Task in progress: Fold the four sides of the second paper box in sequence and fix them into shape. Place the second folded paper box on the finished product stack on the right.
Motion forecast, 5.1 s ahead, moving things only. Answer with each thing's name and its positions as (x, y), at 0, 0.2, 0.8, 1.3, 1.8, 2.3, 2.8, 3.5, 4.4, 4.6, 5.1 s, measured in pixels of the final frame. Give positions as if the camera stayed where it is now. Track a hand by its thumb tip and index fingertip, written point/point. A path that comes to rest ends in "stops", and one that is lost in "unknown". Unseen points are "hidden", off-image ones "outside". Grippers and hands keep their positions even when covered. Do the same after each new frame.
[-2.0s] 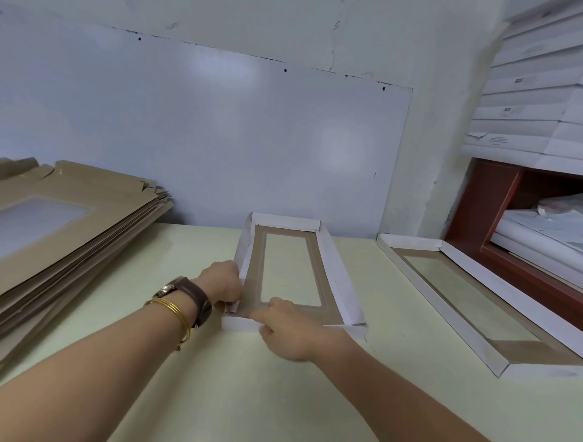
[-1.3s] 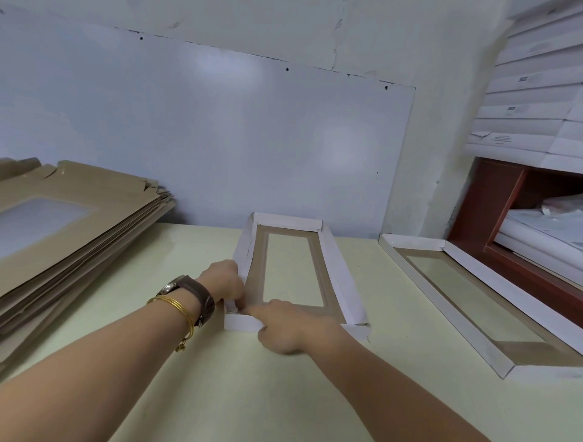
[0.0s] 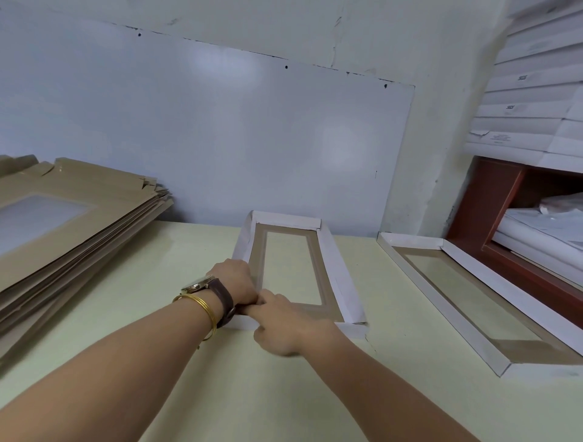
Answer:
folded white window box: (291, 270) (292, 270) (292, 271) (292, 271) (291, 270) (293, 271) (295, 271) (298, 271) (317, 272) (323, 274) (340, 264)
left hand: (247, 290)/(242, 287) (247, 289)/(243, 287) (238, 289)/(238, 284) (237, 297)/(235, 294) (234, 305)/(232, 309) (239, 300)/(239, 306) (235, 298)/(240, 284) (246, 288)/(235, 273) (276, 307)/(281, 292) (289, 297)/(277, 282) (263, 307)/(268, 303)
right hand: (262, 325)/(234, 307) (253, 322)/(231, 306) (248, 319)/(230, 306) (255, 316)/(242, 317) (282, 321)/(294, 330) (335, 324)/(348, 334) (345, 328)/(344, 338) (343, 322)/(357, 334) (378, 327)/(386, 346) (385, 327)/(381, 338) (416, 330)/(409, 327)

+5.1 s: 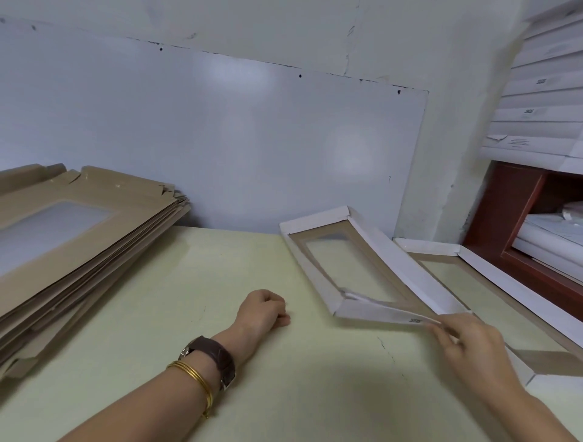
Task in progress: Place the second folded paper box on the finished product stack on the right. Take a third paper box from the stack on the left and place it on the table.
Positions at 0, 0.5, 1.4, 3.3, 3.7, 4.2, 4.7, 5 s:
folded white window box: (355, 270) hidden hidden (488, 292) stops
flat brown window box blank: (41, 233) (41, 233) (41, 233) (41, 233) (41, 233) (18, 245) (17, 245) (11, 247)

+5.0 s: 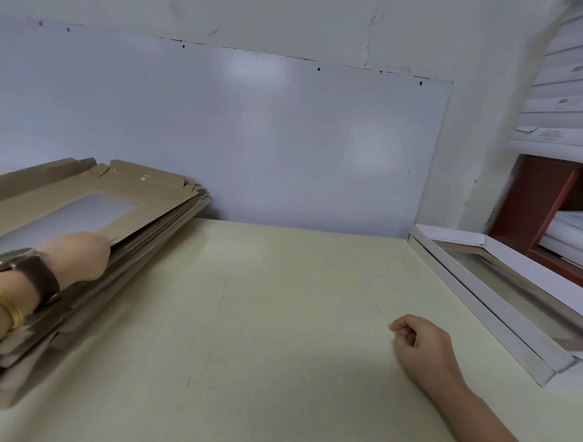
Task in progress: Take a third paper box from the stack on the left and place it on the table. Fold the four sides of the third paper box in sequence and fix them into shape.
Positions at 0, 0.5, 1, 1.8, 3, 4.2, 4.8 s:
flat brown window box blank: (60, 224) (64, 225) (61, 227) (153, 225) (312, 275) (315, 281) (312, 280)
left hand: (86, 252)/(88, 263) (106, 234)/(110, 238) (89, 259)/(94, 258) (197, 249)/(198, 255) (244, 342)/(253, 339) (251, 300)/(216, 291) (254, 297)/(226, 286)
right hand: (405, 337)/(390, 333) (405, 338)/(389, 334) (404, 339)/(389, 334) (405, 339)/(390, 334) (405, 341)/(395, 303) (408, 328)/(434, 323) (398, 315)/(415, 304)

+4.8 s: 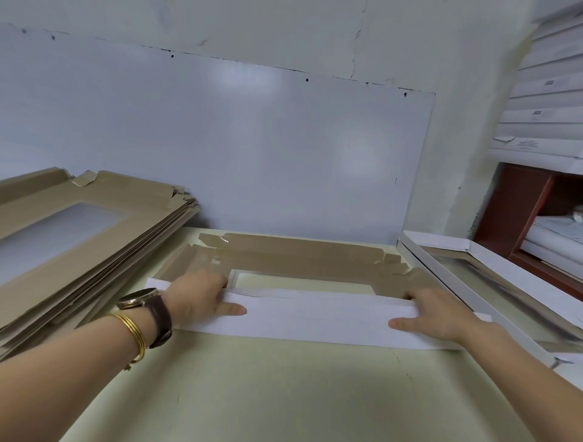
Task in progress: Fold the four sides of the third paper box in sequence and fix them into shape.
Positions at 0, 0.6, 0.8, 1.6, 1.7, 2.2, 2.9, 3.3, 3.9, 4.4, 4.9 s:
left hand: (244, 307)/(216, 297) (272, 316)/(285, 298) (294, 325)/(296, 301) (266, 324)/(265, 297) (260, 322)/(258, 295) (239, 321)/(237, 295) (237, 319)/(232, 293) (240, 325)/(228, 292) (242, 321)/(222, 285) (252, 313)/(255, 295) (237, 300)/(244, 293)
right hand: (388, 321)/(404, 311) (340, 318)/(338, 292) (292, 326)/(297, 299) (368, 339)/(378, 311) (377, 339)/(389, 312) (394, 338)/(403, 314) (398, 336)/(402, 313) (394, 340)/(404, 311) (384, 341)/(386, 309) (381, 326)/(370, 313) (383, 318)/(376, 300)

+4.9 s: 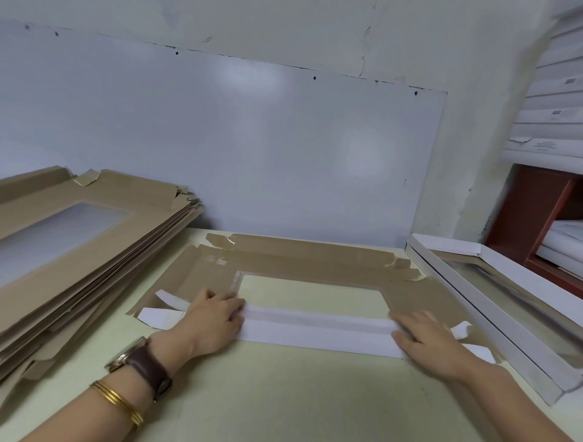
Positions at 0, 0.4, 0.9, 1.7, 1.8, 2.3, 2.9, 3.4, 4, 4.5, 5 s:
flat brown window box blank: (312, 297) (312, 298) (313, 305) (313, 304) (313, 303) (315, 302) (314, 302) (313, 302) (315, 303) (314, 303) (314, 309)
left hand: (242, 306)/(249, 299) (253, 316)/(250, 293) (245, 326)/(232, 323) (225, 337)/(250, 325) (241, 344)/(266, 324) (303, 360)/(302, 320) (237, 345)/(243, 311) (217, 349)/(223, 311) (244, 360)/(240, 291) (251, 344)/(261, 333) (246, 327)/(241, 337)
right hand: (394, 326)/(386, 307) (398, 328)/(403, 325) (412, 352)/(440, 362) (401, 350)/(386, 324) (383, 345)/(371, 308) (293, 366)/(307, 321) (407, 367)/(414, 331) (418, 373)/(421, 332) (403, 384)/(400, 332) (395, 364)/(382, 350) (403, 349)/(394, 357)

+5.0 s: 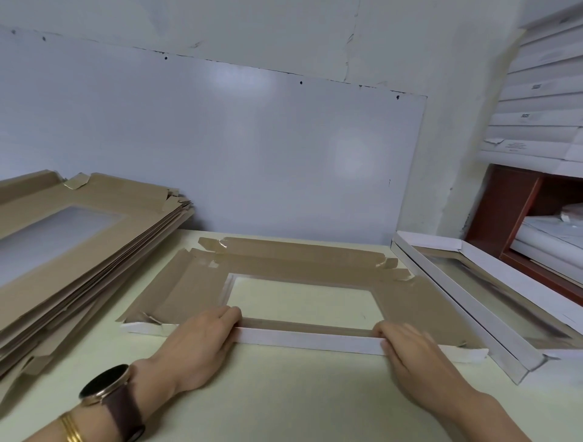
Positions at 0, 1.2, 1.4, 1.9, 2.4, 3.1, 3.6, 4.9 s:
flat brown window box blank: (302, 303) (301, 301) (301, 300) (302, 300) (303, 300) (309, 298) (322, 293) (309, 303)
left hand: (238, 321)/(232, 331) (281, 330)/(283, 304) (276, 331)/(278, 303) (229, 319)/(229, 295) (225, 318)/(225, 295) (222, 316)/(223, 283) (316, 315)/(318, 300) (273, 366)/(288, 324)
right hand: (384, 337)/(375, 345) (271, 345)/(280, 311) (282, 346)/(292, 313) (375, 338)/(381, 313) (397, 338)/(397, 314) (393, 342)/(399, 321) (345, 337)/(358, 348) (366, 315)/(361, 302)

